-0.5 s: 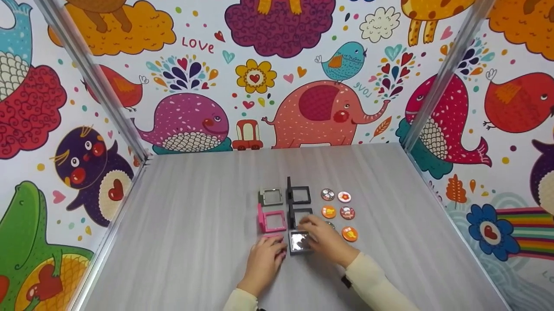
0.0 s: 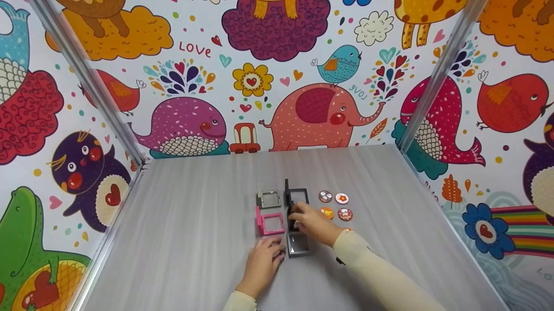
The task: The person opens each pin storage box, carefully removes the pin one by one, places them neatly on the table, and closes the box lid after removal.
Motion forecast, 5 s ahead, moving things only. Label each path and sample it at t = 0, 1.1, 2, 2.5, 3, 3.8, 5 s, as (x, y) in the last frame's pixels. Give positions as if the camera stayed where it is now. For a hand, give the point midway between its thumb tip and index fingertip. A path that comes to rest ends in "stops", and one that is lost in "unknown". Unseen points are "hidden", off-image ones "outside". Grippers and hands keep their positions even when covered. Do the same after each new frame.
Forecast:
left hand: (285, 256) (282, 253) (273, 225) (284, 229) (285, 231) (284, 230) (270, 200)
right hand: (292, 225) (308, 230) (308, 230) (304, 222) (285, 199) (307, 208) (304, 209)

